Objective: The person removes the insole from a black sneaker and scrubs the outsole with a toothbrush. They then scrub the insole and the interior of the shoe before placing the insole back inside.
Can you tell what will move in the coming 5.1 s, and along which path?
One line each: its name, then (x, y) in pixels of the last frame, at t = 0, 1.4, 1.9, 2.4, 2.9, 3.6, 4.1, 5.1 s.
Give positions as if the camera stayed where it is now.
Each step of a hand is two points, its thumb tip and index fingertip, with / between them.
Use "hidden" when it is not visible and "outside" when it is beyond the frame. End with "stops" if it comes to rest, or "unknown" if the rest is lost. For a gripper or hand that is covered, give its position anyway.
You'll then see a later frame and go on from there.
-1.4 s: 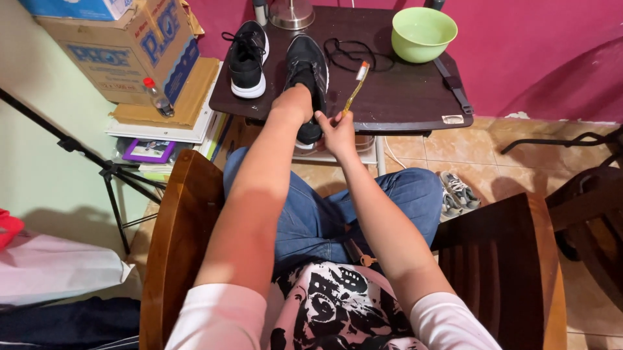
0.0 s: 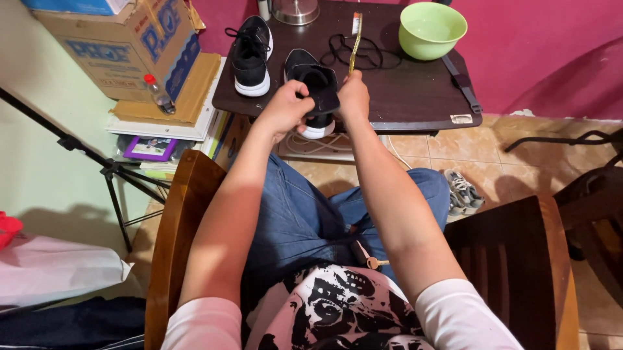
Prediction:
yellow toothbrush: (354, 51) (394, 175) (416, 157) (389, 182) (370, 199) (399, 167) (389, 181) (385, 185)
black insole: (321, 95) (337, 195) (330, 207) (337, 213) (344, 213) (338, 200) (347, 210) (346, 208)
unlaced black sneaker: (310, 87) (319, 98) stops
left hand: (315, 103)/(310, 93) (319, 168)/(373, 200) (321, 178)/(358, 208) (325, 175)/(371, 206) (325, 174)/(374, 221) (317, 165)/(365, 197) (330, 177)/(378, 219) (323, 169)/(382, 211)
right hand: (341, 86)/(344, 84) (418, 200)/(421, 188) (443, 180)/(432, 163) (418, 201)/(402, 189) (403, 215)/(385, 203) (427, 195)/(413, 176) (419, 203)/(395, 186) (404, 205)/(393, 191)

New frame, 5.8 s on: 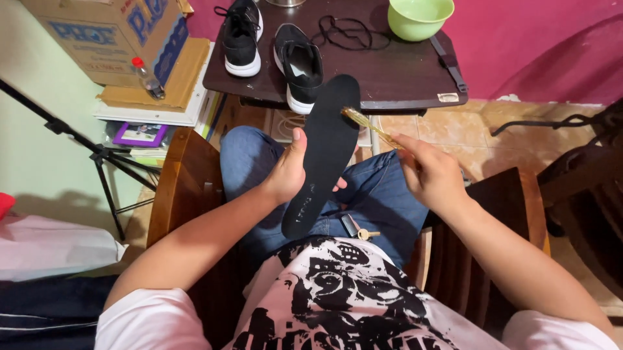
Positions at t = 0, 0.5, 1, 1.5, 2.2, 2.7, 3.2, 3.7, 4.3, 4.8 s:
yellow toothbrush: (374, 128) (346, 174) (369, 146) (348, 173) (378, 138) (344, 180) (367, 140) (389, 121) (364, 149) (342, 186)
black insole: (323, 156) (329, 168) (317, 148) (327, 160) (329, 169) (317, 151) (325, 150) (364, 157) (341, 130) (324, 115)
left hand: (299, 120)/(347, 153) (303, 135)/(350, 152) (274, 123)/(341, 144) (292, 137)/(337, 129) (299, 143)/(349, 156) (294, 130)/(338, 131) (309, 134)/(338, 154) (334, 160)/(356, 145) (295, 140)/(333, 121) (287, 138)/(317, 116)
right hand: (405, 156)/(392, 137) (383, 187)/(365, 178) (396, 168)/(381, 159) (380, 181)/(360, 172) (397, 159)/(387, 147) (375, 189)/(363, 187) (393, 160)/(385, 142) (408, 147)/(398, 136) (386, 167)/(381, 160) (368, 190)/(363, 186)

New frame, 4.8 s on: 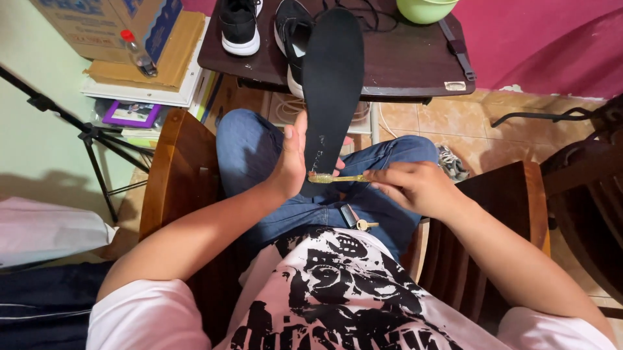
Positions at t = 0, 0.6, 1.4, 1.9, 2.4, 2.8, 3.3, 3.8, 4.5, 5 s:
yellow toothbrush: (346, 178) (340, 175) (345, 153) (339, 173) (401, 103) (460, 109) (428, 122) (360, 145) (373, 129) (372, 132)
black insole: (330, 102) (329, 98) (325, 103) (314, 100) (349, 122) (370, 145) (368, 168) (339, 160) (317, 171) (337, 160)
left hand: (290, 127)/(322, 103) (293, 121)/(321, 100) (290, 124)/(317, 104) (282, 123)/(305, 99) (316, 129)/(345, 120) (356, 179)/(343, 125) (354, 171)/(357, 158) (332, 147)/(334, 127) (329, 155)/(331, 129) (332, 145)/(337, 120)
right hand: (373, 183)/(368, 179) (365, 187)/(352, 177) (381, 173)/(368, 162) (376, 184)/(361, 173) (421, 131)/(418, 113) (404, 148)/(423, 141) (386, 164)/(413, 156) (387, 163)/(380, 147) (404, 149)/(397, 140) (393, 151)/(386, 138)

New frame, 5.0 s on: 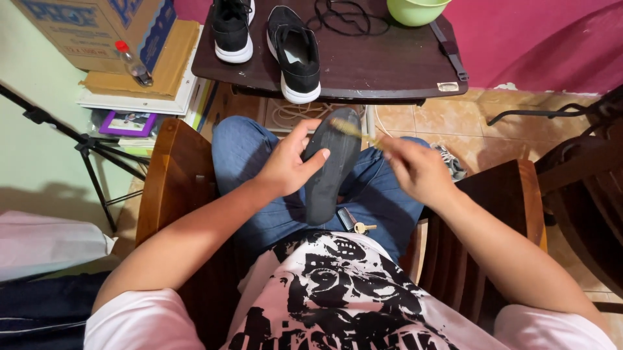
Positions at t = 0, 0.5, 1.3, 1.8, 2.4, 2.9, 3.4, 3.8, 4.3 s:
yellow toothbrush: (364, 136) (357, 142) (353, 162) (362, 146) (364, 150) (363, 146) (357, 148) (362, 111) (348, 133)
black insole: (330, 165) (331, 158) (315, 152) (315, 158) (314, 156) (315, 149) (322, 140) (336, 130) (313, 139)
left hand: (325, 151)/(329, 125) (325, 147)/(329, 119) (306, 123)/(307, 94) (308, 126)/(308, 96) (305, 124)/(306, 94) (304, 122)/(303, 94) (312, 116)/(311, 91) (322, 96)/(317, 79) (309, 144)/(302, 120)
right hand: (386, 155)/(378, 142) (382, 160)/(375, 147) (381, 169)/(370, 161) (386, 160)/(377, 148) (390, 162)/(382, 155) (388, 158)/(377, 145) (380, 163)/(374, 155) (350, 152)/(358, 138) (324, 168)/(339, 163)

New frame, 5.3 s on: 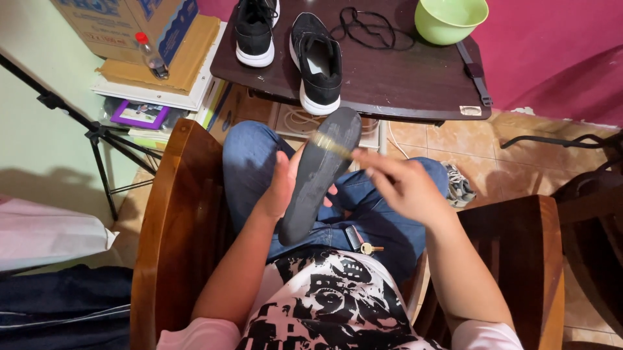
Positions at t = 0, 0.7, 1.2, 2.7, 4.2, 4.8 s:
yellow toothbrush: (346, 153) (329, 187) (346, 145) (345, 163) (392, 122) (348, 170)
black insole: (318, 175) (315, 174) (321, 178) (321, 178) (334, 183) (316, 159)
left hand: (280, 152)/(319, 138) (257, 150)/(312, 132) (262, 157)/(319, 137) (255, 165)/(313, 137) (285, 153)/(329, 138) (277, 154)/(308, 127)
right hand: (369, 175)/(353, 160) (358, 200)/(339, 190) (369, 170)/(353, 153) (370, 184)/(355, 170) (373, 155)/(372, 162) (368, 185)/(360, 174)

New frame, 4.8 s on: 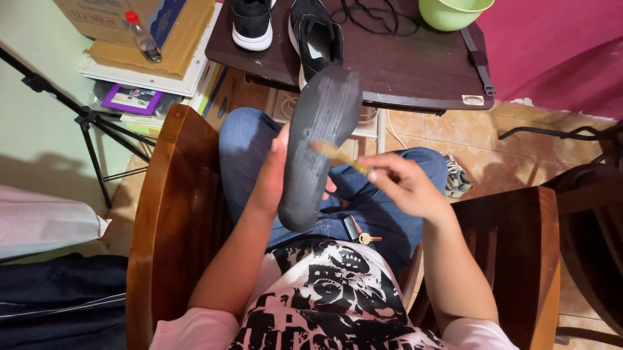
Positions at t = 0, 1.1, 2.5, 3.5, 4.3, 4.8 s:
yellow toothbrush: (348, 159) (362, 159) (345, 172) (369, 134) (354, 157) (353, 166)
black insole: (315, 148) (319, 149) (328, 153) (341, 153) (331, 151) (333, 154)
left hand: (275, 142)/(307, 114) (267, 146)/(308, 110) (266, 157)/(321, 127) (287, 176)/(335, 134) (264, 171)/(325, 134) (255, 163)/(326, 130)
right hand: (368, 176)/(360, 164) (379, 174)/(372, 161) (368, 187)/(358, 175) (391, 158)/(381, 141) (383, 174)/(370, 164) (377, 178)/(364, 167)

